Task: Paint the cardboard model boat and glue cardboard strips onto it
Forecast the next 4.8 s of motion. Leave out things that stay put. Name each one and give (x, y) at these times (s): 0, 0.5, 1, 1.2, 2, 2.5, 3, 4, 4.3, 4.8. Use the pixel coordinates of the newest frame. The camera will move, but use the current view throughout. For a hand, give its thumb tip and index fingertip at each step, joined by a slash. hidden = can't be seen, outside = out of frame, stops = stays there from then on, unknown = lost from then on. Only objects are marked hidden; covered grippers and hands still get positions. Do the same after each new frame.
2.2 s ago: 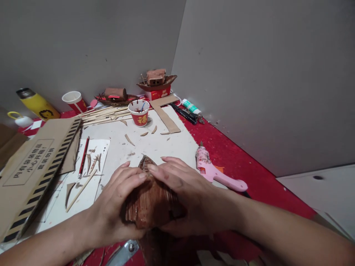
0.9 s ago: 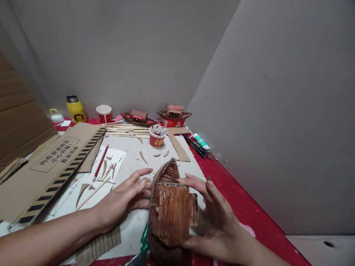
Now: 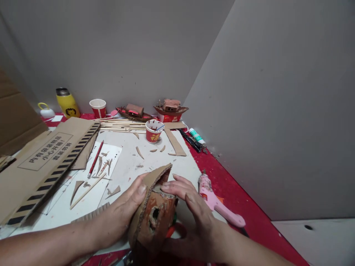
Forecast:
brown cardboard model boat: (153, 213) (149, 210) (150, 212) (152, 211) (157, 212) (163, 210) (160, 204) (155, 184) (156, 176) (152, 182)
left hand: (146, 186)/(151, 174) (144, 181)/(154, 168) (146, 187)/(148, 168) (148, 191)/(150, 168) (147, 178)/(158, 177) (137, 177)/(138, 155) (148, 213)/(166, 178) (148, 197)/(154, 157) (152, 192)/(159, 153) (148, 197)/(156, 158)
right hand: (160, 240)/(172, 194) (175, 257)/(191, 194) (198, 205)/(192, 211) (190, 209)/(185, 205) (157, 242)/(182, 182) (163, 225)/(182, 173) (161, 221)/(171, 176) (157, 201)/(173, 153) (156, 192)/(169, 149) (155, 198)/(163, 153)

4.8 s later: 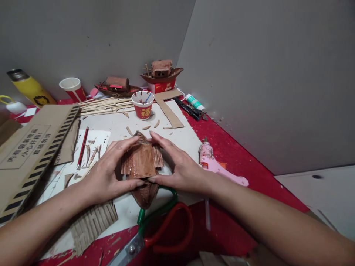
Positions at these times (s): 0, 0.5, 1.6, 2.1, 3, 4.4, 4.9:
brown cardboard model boat: (142, 166) (143, 167) (141, 169) (139, 170) (141, 168) (126, 151) (120, 166)
left hand: (141, 181)/(141, 138) (142, 181)/(140, 141) (143, 182)/(136, 150) (142, 182)/(138, 141) (127, 156)/(146, 151) (100, 134)/(122, 130) (105, 138)/(130, 140)
right hand: (149, 180)/(148, 131) (149, 180)/(147, 134) (144, 181)/(139, 137) (144, 181)/(141, 134) (144, 183)/(162, 125) (154, 169)/(150, 147) (148, 197)/(144, 171)

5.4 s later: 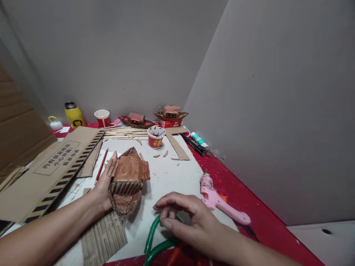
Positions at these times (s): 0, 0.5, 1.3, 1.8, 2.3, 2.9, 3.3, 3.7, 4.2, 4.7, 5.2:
brown cardboard model boat: (129, 180) (128, 179) (130, 182) (133, 175) (141, 199) (135, 195) (141, 181) (148, 179) (155, 188) (159, 187) (159, 187)
left hand: (118, 156)/(135, 166) (120, 158)/(133, 164) (120, 158)/(137, 165) (117, 150)/(132, 150) (125, 158)/(132, 156) (138, 169)/(139, 165) (131, 168)/(132, 162) (133, 177)/(129, 170) (132, 202)/(133, 202) (118, 222)/(112, 207) (111, 245)/(103, 206)
right hand: (161, 221)/(154, 211) (167, 214)/(168, 222) (165, 213)/(167, 223) (164, 212)/(165, 215) (166, 198)/(154, 187) (168, 197)/(156, 183) (173, 183)/(166, 169) (180, 170)/(177, 161) (184, 163)/(181, 157) (190, 159)/(185, 149) (203, 163)/(196, 147)

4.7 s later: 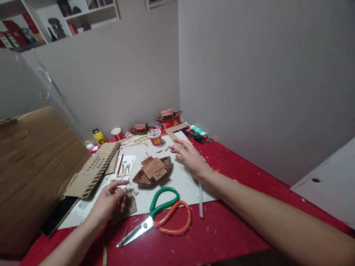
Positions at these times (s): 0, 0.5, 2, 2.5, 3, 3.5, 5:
small corrugated cardboard piece: (124, 206) (124, 202) (154, 185) (155, 181) (154, 189) (152, 182) (119, 173)
scissors with green and orange handles: (154, 219) (154, 219) (154, 219) (154, 219) (154, 219) (154, 219) (168, 197)
left hand: (130, 187)/(128, 184) (130, 205)/(124, 187) (153, 188)/(151, 193) (144, 178)/(140, 177) (147, 181)/(153, 182) (149, 182)/(153, 180) (113, 182)/(115, 166)
right hand: (172, 145)/(172, 141) (175, 144)/(174, 137) (158, 182)/(168, 190) (167, 181)/(155, 176) (167, 189)/(152, 179) (155, 184)/(152, 183) (157, 211)/(170, 210)

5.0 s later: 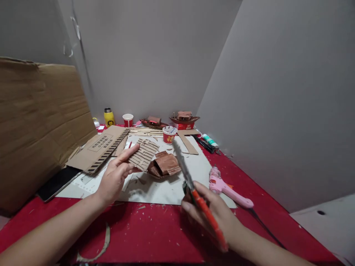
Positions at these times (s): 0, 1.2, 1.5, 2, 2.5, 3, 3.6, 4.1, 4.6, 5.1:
small corrugated cardboard piece: (143, 154) (161, 157) (172, 166) (146, 161) (115, 151) (134, 167) (138, 174) (138, 174) (139, 177) (138, 181)
scissors with green and orange handles: (192, 191) (220, 159) (215, 162) (196, 186) (162, 196) (164, 191) (165, 191) (167, 191) (168, 191) (171, 195)
left hand: (137, 162)/(140, 146) (156, 157)/(156, 156) (164, 167)/(159, 165) (148, 160)/(148, 155) (117, 150)/(120, 144) (135, 166)/(139, 162) (139, 172)/(142, 169) (140, 172)/(143, 170) (143, 173)/(146, 172) (144, 177)/(149, 179)
right hand: (179, 202)/(190, 204) (193, 167)/(194, 173) (188, 171)/(191, 173) (183, 198)/(180, 194) (169, 202)/(158, 209) (169, 210)/(165, 211) (166, 212)/(162, 198) (166, 206)/(170, 207) (165, 208)/(172, 204) (170, 214)/(177, 212)

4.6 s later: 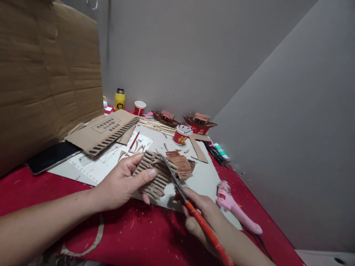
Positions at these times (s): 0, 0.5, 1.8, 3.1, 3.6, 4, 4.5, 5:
left hand: (163, 172)/(162, 170) (163, 177)/(166, 180) (163, 179)/(167, 180) (157, 174)/(149, 184) (158, 175)/(143, 184) (158, 178)/(144, 186) (157, 180)/(159, 183) (158, 171)/(154, 171)
right hand: (178, 218)/(180, 211) (181, 226)/(184, 221) (188, 224)/(176, 214) (188, 225)/(183, 222) (192, 223)/(182, 224) (188, 223)/(191, 227) (185, 225)/(183, 223) (184, 219)/(189, 225)

